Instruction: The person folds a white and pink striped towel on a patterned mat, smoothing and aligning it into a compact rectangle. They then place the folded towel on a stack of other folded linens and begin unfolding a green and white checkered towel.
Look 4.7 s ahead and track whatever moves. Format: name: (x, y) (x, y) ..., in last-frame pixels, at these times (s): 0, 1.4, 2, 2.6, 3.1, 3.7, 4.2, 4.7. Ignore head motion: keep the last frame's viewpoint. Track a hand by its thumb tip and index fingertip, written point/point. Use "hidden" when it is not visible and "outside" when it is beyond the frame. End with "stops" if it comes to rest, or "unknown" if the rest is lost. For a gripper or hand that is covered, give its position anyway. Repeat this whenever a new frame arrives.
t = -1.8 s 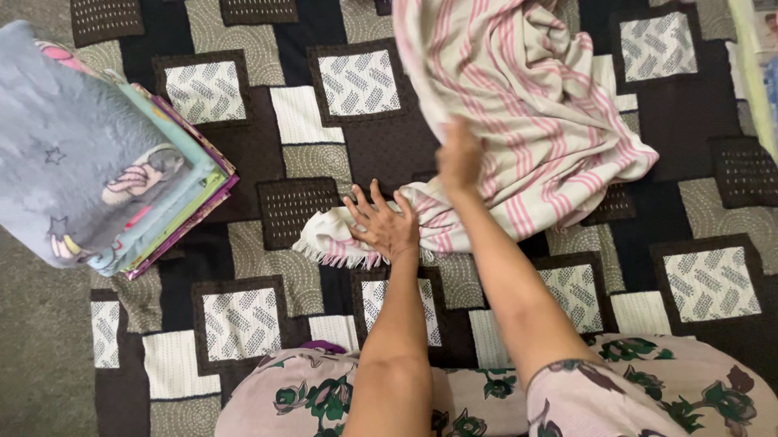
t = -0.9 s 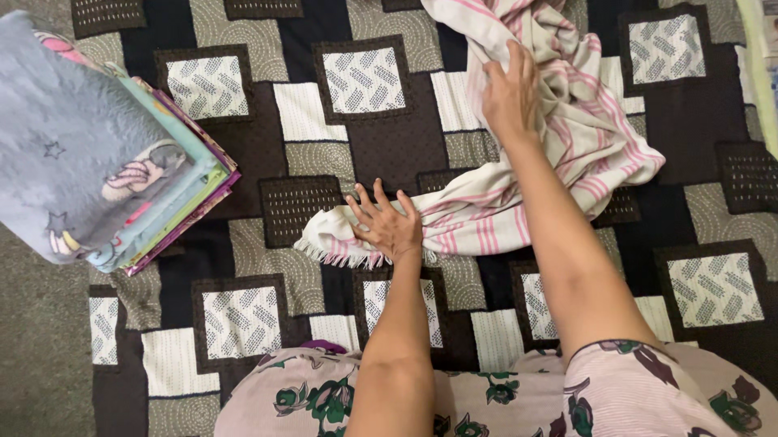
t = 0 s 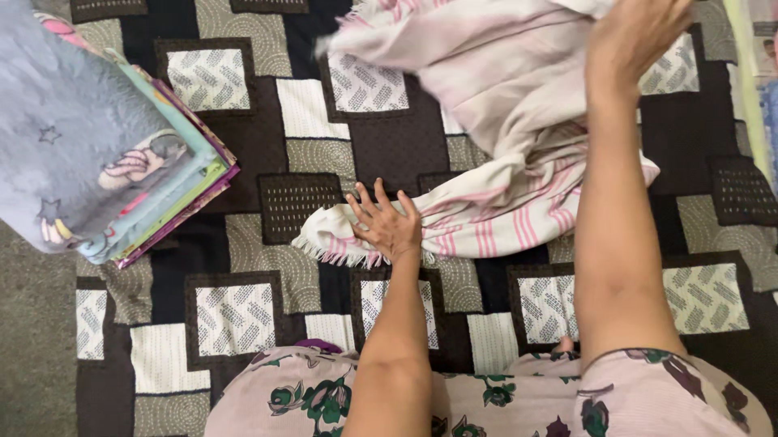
white and pink striped towel: (511, 121) (501, 130) (498, 130) (510, 190) (536, 241) (553, 230) (570, 256) (577, 262)
left hand: (401, 193)/(377, 179) (400, 192)/(375, 179) (397, 188)/(372, 178) (471, 208)/(471, 194) (532, 227)/(509, 185) (437, 217)/(440, 199) (541, 216)/(508, 176) (530, 224)/(541, 145)
right hand: (618, 15)/outside (385, 169)/(381, 163) (360, 122)/(371, 99) (506, 111)/(516, 104) (570, 142)/(559, 136) outside (526, 162)/(525, 162) (546, 189)/(527, 170)

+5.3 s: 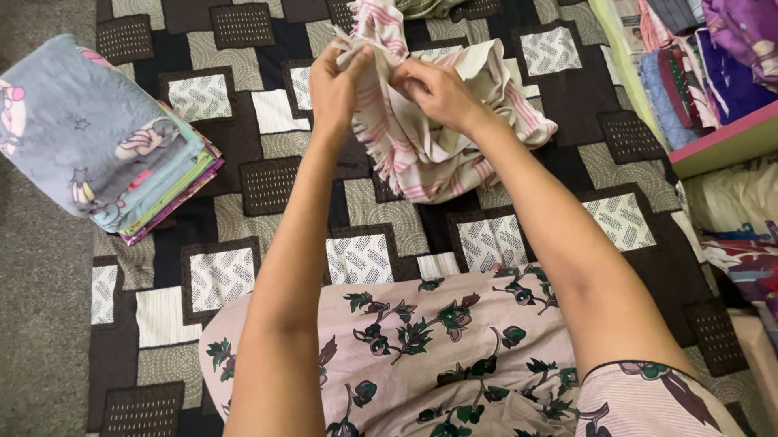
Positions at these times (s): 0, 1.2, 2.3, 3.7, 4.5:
white and pink striped towel: (435, 127) (409, 117) (399, 120) (427, 115) (417, 123)
left hand: (367, 52)/(368, 51) (274, 66)/(280, 75) (236, 118)/(241, 120) (374, 151)/(364, 119) (358, 131)/(348, 120)
right hand: (404, 84)/(398, 80) (414, 134)/(427, 125) (433, 123)/(446, 105) (399, 133)/(383, 103) (477, 106)/(466, 96)

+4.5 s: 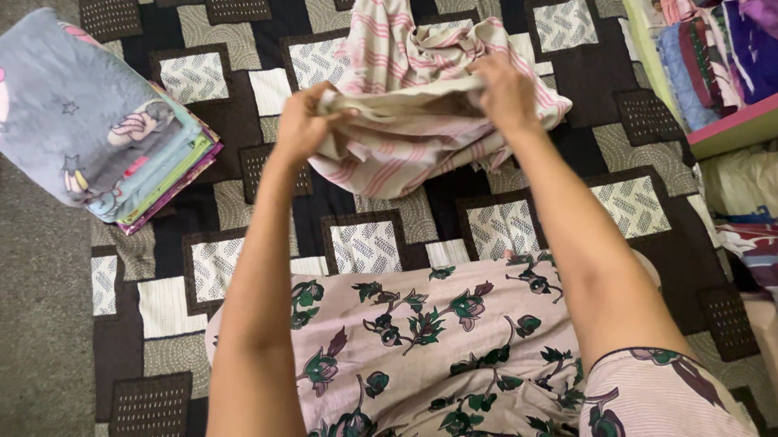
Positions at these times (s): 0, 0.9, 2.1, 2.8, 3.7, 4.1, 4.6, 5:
white and pink striped towel: (419, 103) (396, 109) (393, 111) (394, 116) (396, 117) (394, 116) (393, 106) (403, 101)
left hand: (356, 114)/(345, 102) (300, 126)/(280, 116) (319, 136)/(314, 143) (319, 136)/(315, 143) (318, 136)/(315, 146) (320, 136)/(316, 146) (338, 126)/(340, 128) (332, 96)/(331, 95)
right hand: (484, 83)/(472, 71) (512, 78)/(506, 69) (451, 97)/(456, 102) (453, 93)/(457, 101) (450, 94)/(455, 105) (451, 94)/(456, 103) (371, 105)/(365, 94) (376, 108)/(387, 102)

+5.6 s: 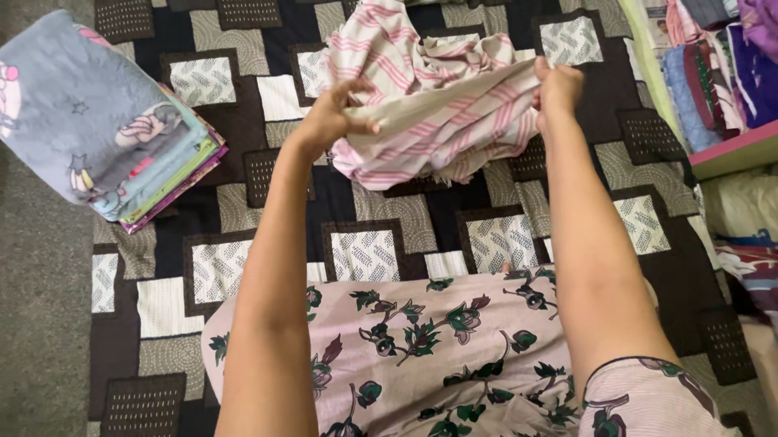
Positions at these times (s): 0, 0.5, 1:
left hand: (377, 124)/(371, 87) (404, 100)/(401, 74) (369, 64)/(359, 62)
right hand: (534, 58)/(533, 71) (399, 106)/(398, 80) (400, 67)/(400, 60)

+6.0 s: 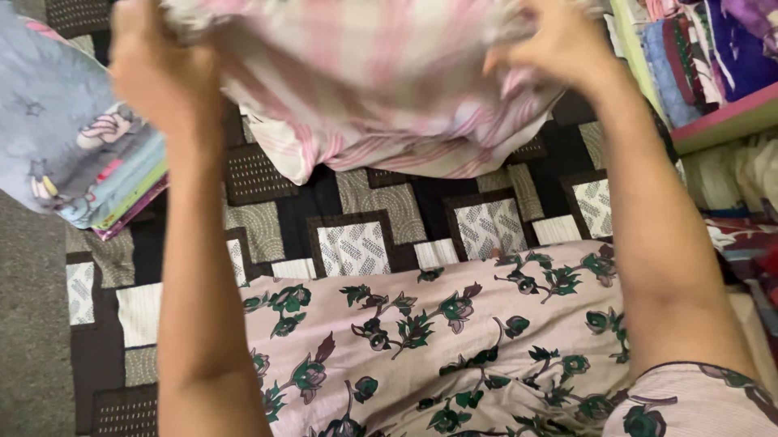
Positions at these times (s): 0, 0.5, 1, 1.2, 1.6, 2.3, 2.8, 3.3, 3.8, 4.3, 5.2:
white and pink striped towel: (383, 79) (373, 117) (366, 66) (361, 34) (390, 107) (389, 116) (394, 125) (393, 125) (393, 127) (397, 132) (387, 127)
left hand: (175, 48)/(164, 21) (230, 89)/(246, 90) (101, 29)/(108, 22) (134, 73)/(135, 67) (235, 191)/(232, 187) (337, 138)/(314, 122) (328, 144)/(309, 130) (268, 109)/(259, 104) (264, 104)/(248, 89) (279, 123)/(269, 123) (309, 118)/(290, 106)
right hand: (497, 67)/(506, 35) (504, 49)/(495, 53) outside (550, 35)/(563, 16) (511, 183)/(502, 160) (396, 145)/(409, 120) (397, 124)/(420, 101) (401, 126)/(420, 104) (407, 128)/(424, 107) stops

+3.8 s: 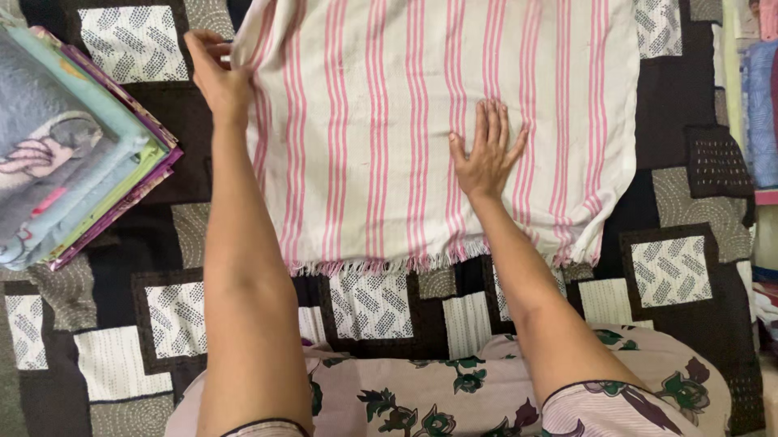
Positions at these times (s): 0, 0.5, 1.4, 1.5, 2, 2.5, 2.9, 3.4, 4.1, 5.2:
white and pink striped towel: (435, 131) (437, 132) (426, 130) (421, 131) (420, 140) (427, 143) (432, 143) (436, 138) (435, 141) (436, 128)
left hand: (246, 64)/(219, 38) (269, 85)/(254, 85) (314, 100)/(286, 70) (303, 100)/(278, 72) (303, 110)/(281, 83) (306, 105)/(283, 78) stops
right hand: (453, 133)/(484, 103) (453, 136)/(483, 105) (452, 137)/(483, 108) (451, 139)/(480, 109) (559, 117)/(572, 104) (608, 110)/(629, 94) (610, 106)/(631, 92) (637, 70)/(645, 89) (622, 63)/(649, 61) (407, 63)/(441, 30)

